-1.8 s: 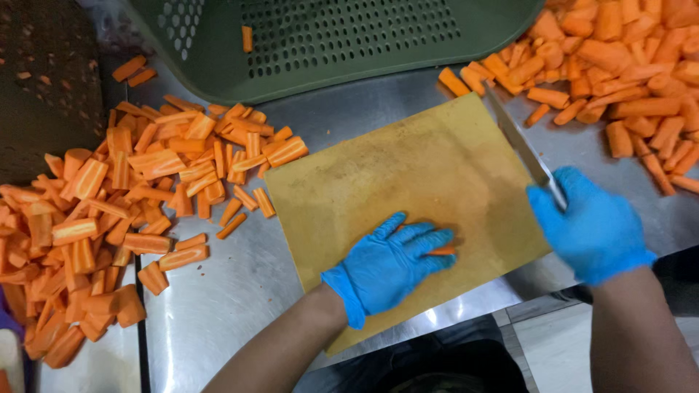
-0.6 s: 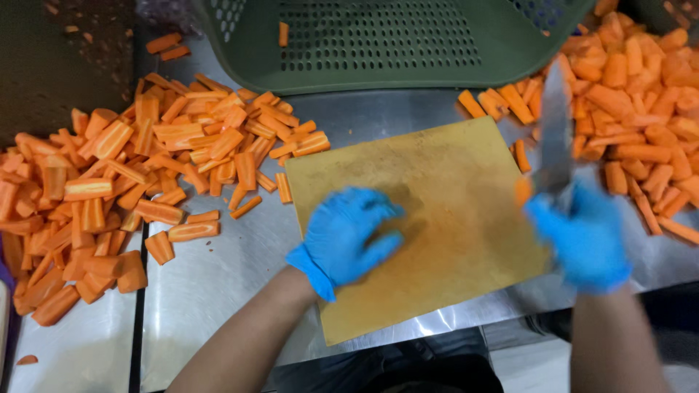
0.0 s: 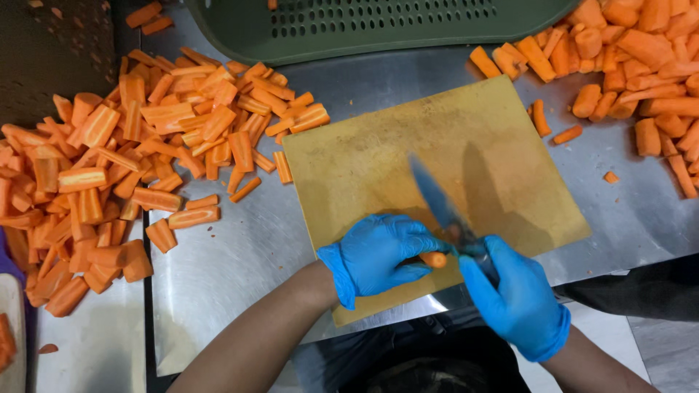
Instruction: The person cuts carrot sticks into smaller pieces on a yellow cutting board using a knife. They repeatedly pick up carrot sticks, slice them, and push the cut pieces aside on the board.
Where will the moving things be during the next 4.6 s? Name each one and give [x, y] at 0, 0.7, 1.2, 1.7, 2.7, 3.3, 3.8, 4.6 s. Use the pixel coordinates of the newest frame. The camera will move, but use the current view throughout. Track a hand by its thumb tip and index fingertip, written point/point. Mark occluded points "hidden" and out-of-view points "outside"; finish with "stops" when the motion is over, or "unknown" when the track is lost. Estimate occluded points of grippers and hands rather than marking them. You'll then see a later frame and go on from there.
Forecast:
kitchen knife: [450, 218] [437, 254] [463, 277] [454, 272] [442, 266] [433, 265] [498, 178] [583, 63]
left hand: [422, 278]/[443, 249] [429, 278]/[447, 246] [437, 256]/[483, 228] [434, 268]/[473, 226] [422, 259]/[442, 216] [424, 280]/[435, 208] [429, 283]/[448, 249] [298, 144]/[244, 88]
right hand: [467, 267]/[475, 261] [469, 287]/[482, 281] [473, 291]/[481, 276] [464, 292]/[482, 284] [455, 284]/[466, 274] [444, 282]/[457, 275] [438, 291]/[447, 283] [565, 91]/[599, 97]

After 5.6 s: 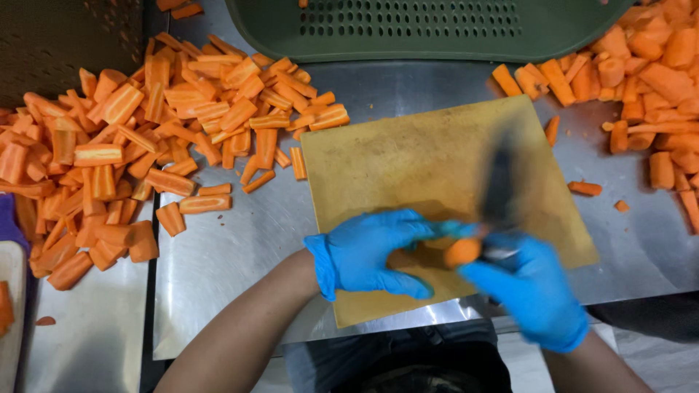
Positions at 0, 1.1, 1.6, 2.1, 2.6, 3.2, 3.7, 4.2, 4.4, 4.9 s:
kitchen knife: [500, 202] [423, 255] [444, 272] [433, 271] [426, 260] [429, 269] [430, 274] [617, 140] [615, 87] [498, 51]
thick carrot chunk: [463, 252] [420, 264] [421, 265] [421, 265] [421, 265] [421, 265] [421, 265] [369, 150] hidden hidden
left hand: [419, 289]/[439, 233] [413, 284]/[438, 247] [428, 285]/[463, 217] [419, 287]/[437, 214] [421, 300]/[438, 200] [425, 269]/[457, 206] [428, 307]/[457, 219] [362, 199]/[366, 180] [285, 140]/[289, 114] [333, 166]/[344, 131]
right hand: [472, 268]/[465, 239] [456, 293]/[469, 290] [457, 295]/[469, 279] [452, 299]/[462, 287] [445, 283]/[457, 269] [448, 294]/[461, 283] [431, 304]/[447, 277] [624, 191]/[646, 201] [591, 132]/[609, 121] [489, 86]/[510, 71]

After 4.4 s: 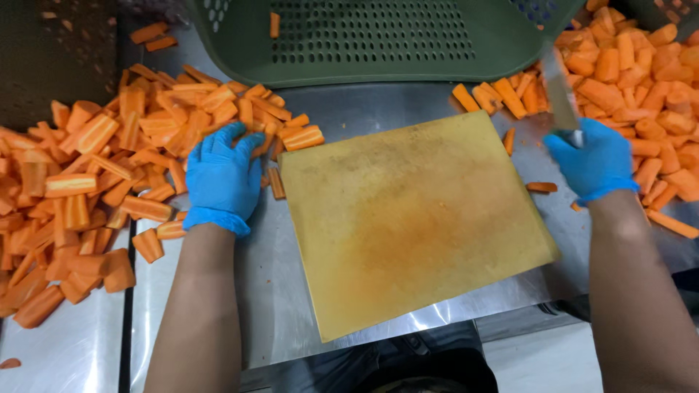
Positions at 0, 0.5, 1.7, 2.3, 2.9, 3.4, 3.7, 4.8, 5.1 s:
kitchen knife: [561, 100] [458, 72] [410, 275] [408, 272] [421, 289] [408, 270] [449, 245] [510, 87] [517, 115]
long carrot piece: [466, 99] [461, 93] [402, 280] [405, 274] [405, 274] [405, 274] [405, 274] [318, 159] [300, 135]
left hand: [263, 161]/[266, 137] [311, 185]/[320, 150] [390, 292]/[401, 267] [357, 238]/[385, 197] [426, 251]/[446, 201] [412, 234]/[435, 189] [408, 283]/[429, 216] [317, 180]/[319, 176] [311, 168]/[309, 146]
right hand: [546, 141]/[560, 130] [452, 104]/[470, 89] [438, 318]/[450, 309] [433, 314]/[453, 310] [429, 323]/[450, 322] [421, 306]/[439, 300] [463, 283]/[463, 279] [498, 126]/[520, 103] [493, 154]/[497, 146]

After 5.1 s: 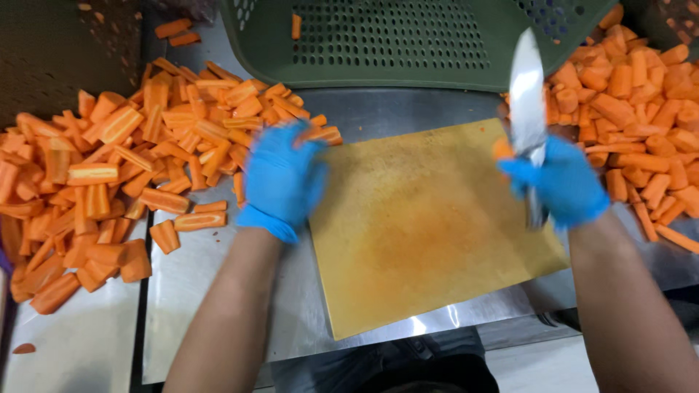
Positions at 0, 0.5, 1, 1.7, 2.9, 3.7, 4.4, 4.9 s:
kitchen knife: [529, 126] [478, 222] [437, 275] [468, 251] [425, 285] [424, 277] [415, 264] [439, 232]
tapered blemished carrot piece: [503, 150] [428, 271] [423, 275] [432, 265] [435, 280] [433, 276] [429, 279] [417, 270]
left hand: [324, 168]/[323, 147] [405, 287]/[413, 258] [414, 310]/[405, 279] [410, 305]/[406, 279] [406, 299]/[414, 278] [410, 299]/[409, 275] [400, 299]/[409, 269] [393, 285]/[398, 263]
right hand: [503, 164]/[507, 156] [482, 280]/[487, 260] [459, 324]/[468, 303] [479, 306]/[489, 298] [448, 343]/[461, 328] [453, 333]/[468, 325] [441, 309]/[448, 302] [447, 280]/[467, 260]

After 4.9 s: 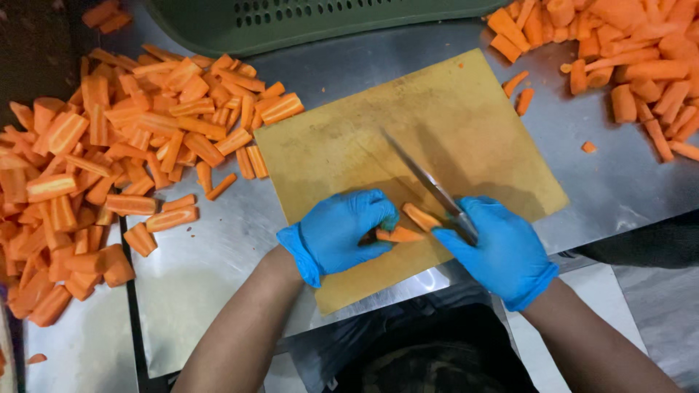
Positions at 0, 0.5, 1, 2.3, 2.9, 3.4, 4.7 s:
kitchen knife: [431, 186] [414, 105] [420, 197] [394, 197] [372, 194] [428, 138] [441, 155]
tapered blemished carrot piece: [400, 234] [378, 205] [383, 214] [384, 209] [394, 172] [394, 172] hidden
carrot wedge: [422, 217] [419, 141] hidden hidden hidden hidden hidden
left hand: [387, 248]/[389, 225] [381, 233]/[383, 178] [383, 243]/[375, 215] [397, 232]/[369, 222] [390, 229]/[370, 217] [384, 208]/[381, 157] [335, 168]/[343, 152]
right hand: [444, 234]/[464, 211] [429, 167]/[455, 161] [431, 241]/[445, 230] [416, 248]/[435, 245] [406, 248]/[415, 227] [435, 179]/[456, 169] [444, 195]/[450, 184]

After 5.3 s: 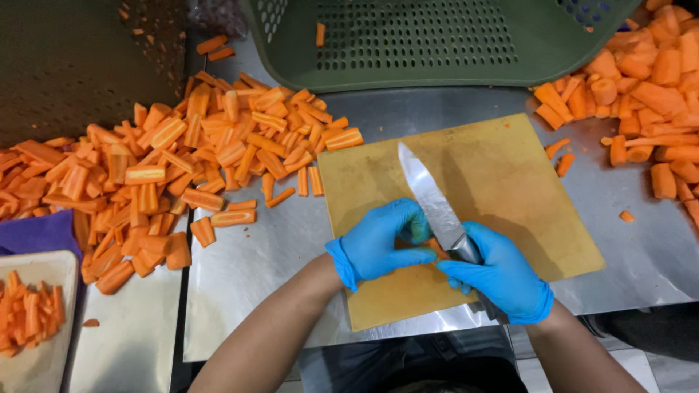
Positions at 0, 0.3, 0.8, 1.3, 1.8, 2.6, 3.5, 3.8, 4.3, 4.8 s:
kitchen knife: [442, 218] [442, 224] outside [679, 116] [656, 141] [491, 281] [463, 284] [456, 280] [459, 294] [451, 279]
left hand: [430, 260]/[420, 236] [394, 221]/[388, 170] [349, 178]/[323, 132] [344, 180]/[320, 134] [342, 182]/[322, 133] [418, 283]/[421, 258] [426, 282]/[423, 267] [423, 283]/[420, 268] [437, 269]/[468, 216] [412, 278]/[456, 211]
right hand: [446, 265]/[444, 246] [447, 253]/[450, 250] [693, 67]/[695, 71] [646, 143]/[692, 130] [645, 179]/[661, 175] [508, 322]/[506, 293] [478, 336]/[484, 317] [469, 331]/[480, 319] [459, 321]/[477, 312] [461, 316]/[482, 313]

